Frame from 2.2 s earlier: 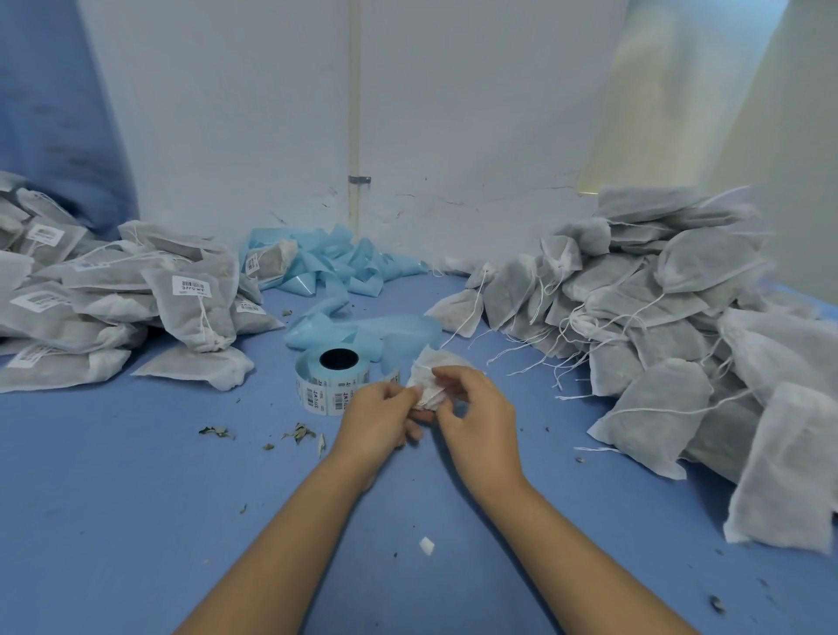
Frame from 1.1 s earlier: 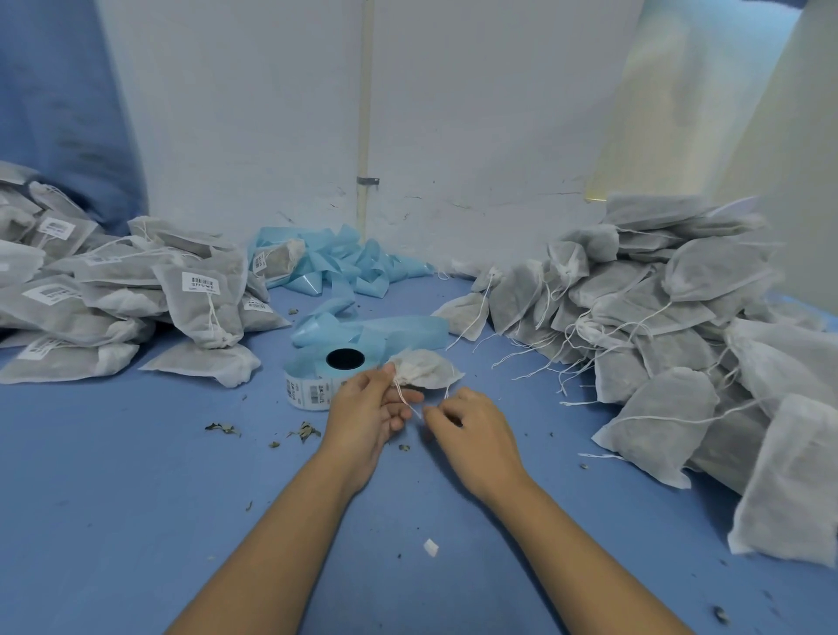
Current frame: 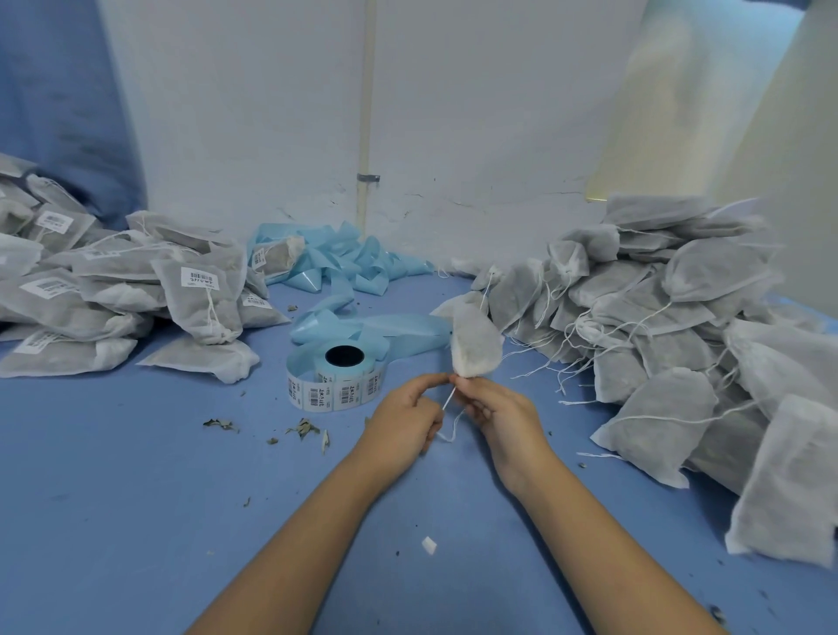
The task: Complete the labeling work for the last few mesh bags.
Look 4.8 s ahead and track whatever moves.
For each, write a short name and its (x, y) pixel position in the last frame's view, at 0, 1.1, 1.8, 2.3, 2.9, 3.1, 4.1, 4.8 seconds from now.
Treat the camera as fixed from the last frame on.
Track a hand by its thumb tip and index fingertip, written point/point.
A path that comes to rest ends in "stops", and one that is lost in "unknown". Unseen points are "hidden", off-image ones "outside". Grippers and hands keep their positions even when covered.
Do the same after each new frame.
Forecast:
white mesh drawstring bag: (474, 343) (434, 345) (437, 360) (446, 370) stops
left hand: (433, 409)/(459, 376) (434, 389)/(443, 391) (445, 391)/(446, 395) (449, 392)/(449, 405) (425, 372)/(431, 382) (428, 374)/(436, 386) (423, 380)/(432, 385) (414, 372)/(428, 372)
right hand: (452, 385)/(447, 380) (448, 401)/(444, 350) (462, 382)/(452, 358) (469, 375)/(471, 368) (433, 390)/(429, 391) (428, 394)/(427, 396) (454, 373)/(463, 374) (435, 399)/(428, 400)

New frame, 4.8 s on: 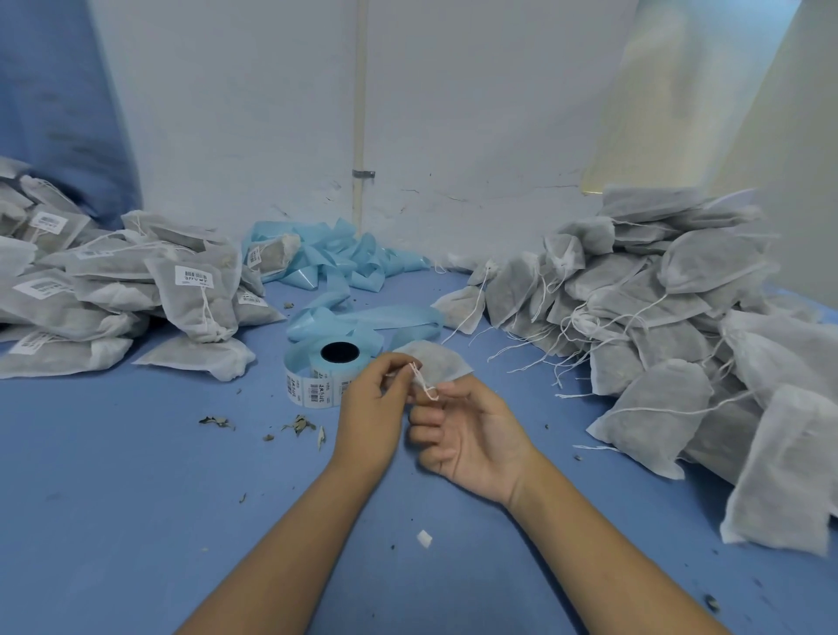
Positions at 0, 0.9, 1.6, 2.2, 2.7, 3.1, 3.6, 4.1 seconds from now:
white mesh drawstring bag: (433, 365) (429, 370) (392, 359) (406, 356) (368, 374) (369, 378) (405, 402) (422, 406)
left hand: (409, 367)/(423, 367) (411, 394)/(414, 370) (338, 342)/(343, 346) (423, 363)/(388, 346) (346, 365)/(351, 376) (345, 376)/(346, 394) (397, 403)/(414, 373) (422, 406)/(434, 389)
right hand: (428, 393)/(422, 395) (473, 353)/(473, 359) (426, 378)/(442, 379) (428, 377)/(440, 380) (446, 391)/(444, 383) (437, 396)/(433, 390) (439, 392)/(433, 372) (439, 394)/(428, 374)

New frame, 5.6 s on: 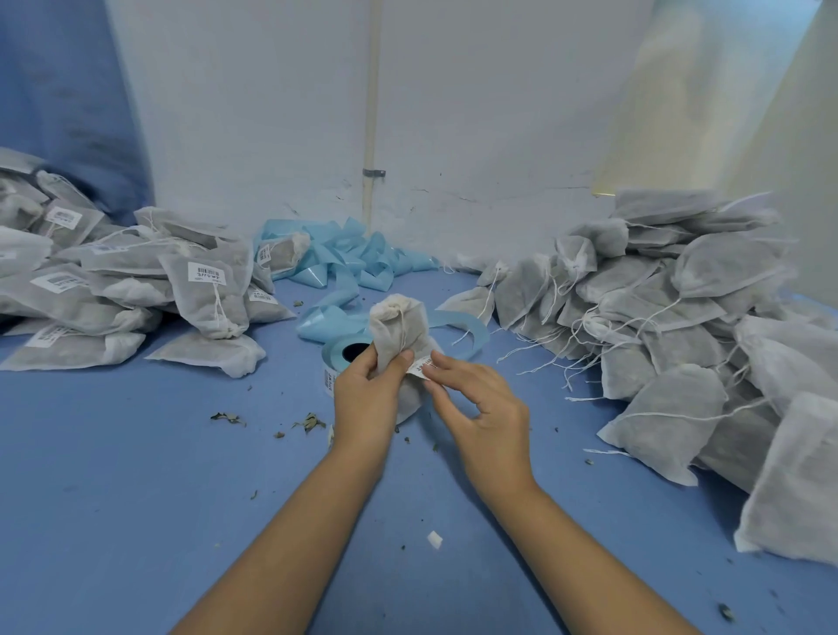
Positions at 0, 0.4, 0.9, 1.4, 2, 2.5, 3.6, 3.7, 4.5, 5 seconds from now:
white mesh drawstring bag: (401, 351) (399, 351) (426, 359) (452, 350) (234, 134) hidden hidden hidden hidden hidden
white mesh drawstring bag: hidden hidden hidden hidden hidden hidden (457, 366) (453, 368) (464, 347) (468, 353)
white barcode label: (420, 367) (412, 378) (441, 393) (457, 372) hidden hidden hidden hidden hidden hidden
left hand: (410, 350)/(415, 343) (404, 351)/(407, 345) (455, 375)/(434, 354) (447, 374)/(452, 382) (387, 306)/(339, 267) (471, 346)/(485, 328) (456, 365)/(456, 379) (455, 370)/(452, 388) (441, 379)/(455, 340) (445, 402)/(459, 347)
right hand: (430, 382)/(427, 365) (425, 399)/(411, 381) (441, 372)/(438, 390) (466, 359)/(453, 358) (461, 363)/(449, 371) (531, 358)/(561, 326) (476, 377)/(457, 383) (473, 381)/(454, 394) (448, 369)/(443, 377) (462, 376)/(455, 369)

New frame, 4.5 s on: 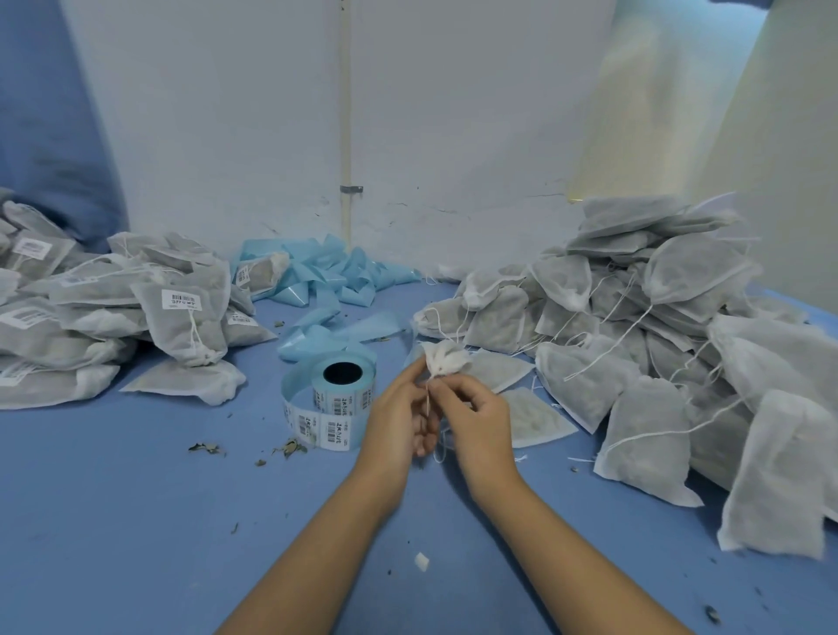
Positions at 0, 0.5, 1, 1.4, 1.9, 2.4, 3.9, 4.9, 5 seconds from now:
white mesh drawstring bag: (444, 361) (449, 367) (439, 364) (423, 354) (431, 374) (443, 389) (429, 383) stops
left hand: (423, 395)/(435, 354) (428, 418)/(439, 362) (419, 394)/(420, 400) (423, 382)/(438, 384) (423, 381)/(443, 375) (420, 385)/(430, 399) (418, 383)/(425, 389) (407, 413)/(417, 386) (410, 403)/(414, 389)
right hand: (430, 385)/(424, 393) (445, 390)/(437, 385) (463, 375)/(457, 387) (435, 393)/(428, 377) (439, 385)/(430, 343) (441, 374)/(441, 362) (449, 379)/(453, 380) (460, 377)/(458, 379) (467, 385)/(458, 381)

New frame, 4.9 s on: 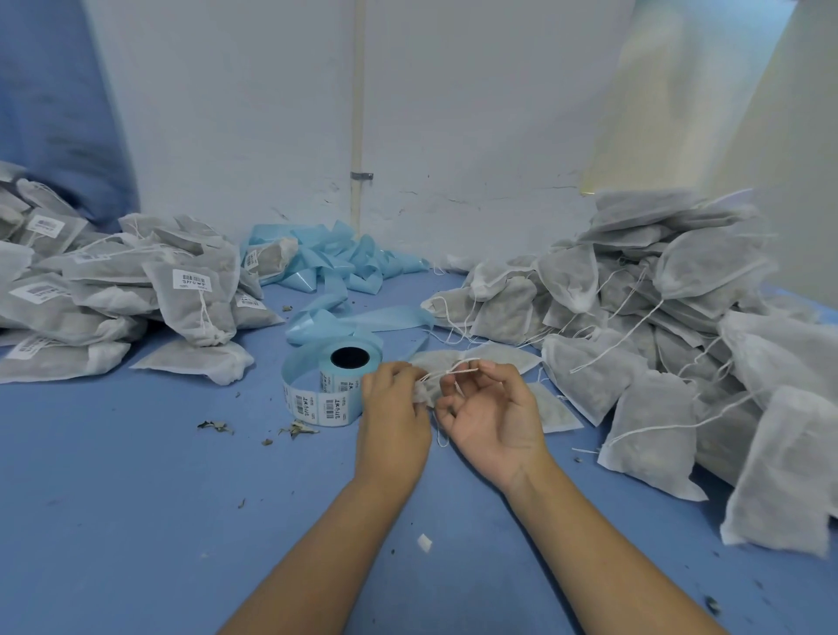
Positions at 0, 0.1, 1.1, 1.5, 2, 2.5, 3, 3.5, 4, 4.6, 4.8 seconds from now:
white mesh drawstring bag: (439, 371) (438, 370) (428, 360) (409, 340) (394, 344) (382, 414) (383, 410) (414, 431) (406, 443) (403, 429) (408, 433)
roll of barcode labels on blue backing: (346, 374) (346, 374) (346, 374) (346, 374) (346, 374) (346, 359) (328, 362) stops
left hand: (413, 399)/(423, 372) (416, 389)/(421, 375) (402, 346)/(418, 318) (406, 334)/(402, 331) (377, 347)/(379, 330) (349, 375)/(363, 371) (358, 371)/(367, 346) (393, 390)/(418, 364) (393, 416)/(430, 390) (380, 405)/(411, 378) (395, 410)/(427, 387)
right hand: (468, 363)/(466, 366) (475, 370)/(466, 368) (444, 367)/(457, 370) (420, 373)/(428, 376) (389, 410)/(386, 382) (467, 377)/(461, 375) (461, 374)/(452, 372) (456, 369)/(454, 348) (418, 402)/(417, 370) (431, 383)/(446, 353) (432, 382)/(428, 359)

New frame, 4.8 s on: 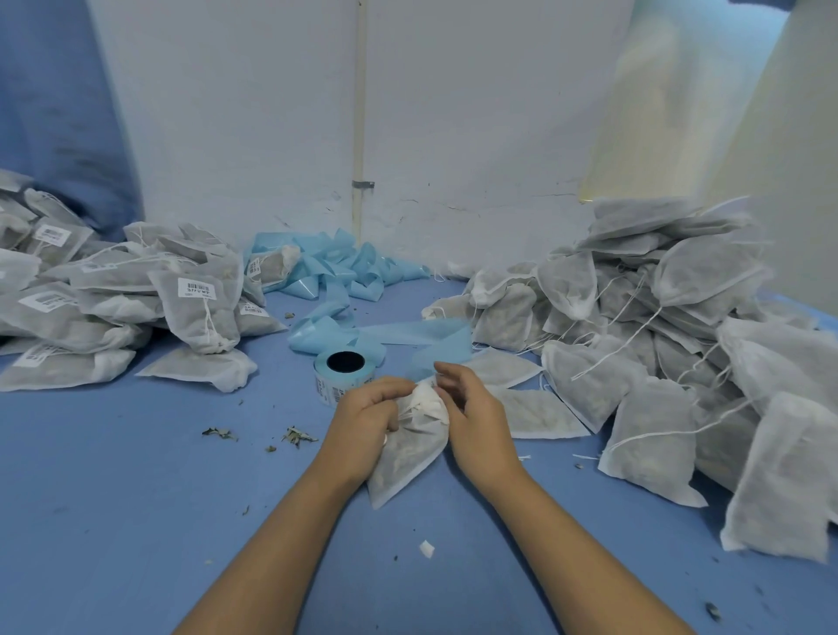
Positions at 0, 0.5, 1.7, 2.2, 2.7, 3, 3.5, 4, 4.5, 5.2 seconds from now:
white mesh drawstring bag: (410, 440) (412, 439) (401, 360) (396, 350) (393, 347) (399, 334) (400, 329) (385, 319) (140, 237) (140, 237)
white mesh drawstring bag: (501, 368) (501, 368) (501, 368) (501, 368) (501, 368) (501, 368) (501, 368) (501, 368) (495, 368) (420, 358)
white barcode label: hidden hidden hidden (413, 369) (403, 371) (416, 348) (410, 348) (392, 340) hidden hidden
left hand: (397, 417)/(429, 394) (397, 423)/(431, 396) (399, 367)/(368, 308) (399, 356)/(368, 319) (383, 344)/(374, 332) (408, 349)/(401, 331) (399, 346)/(403, 333) (377, 332)/(379, 325) (403, 345)/(402, 310) (410, 366)/(431, 375)
right hand: (433, 389)/(430, 366) (427, 389)/(422, 377) (461, 362)/(457, 350) (423, 382)/(418, 371) (410, 392)/(405, 377) (426, 394)/(410, 356) (421, 402)/(416, 330) (428, 406)/(427, 334) (450, 405)/(445, 384) (445, 407)/(419, 358)

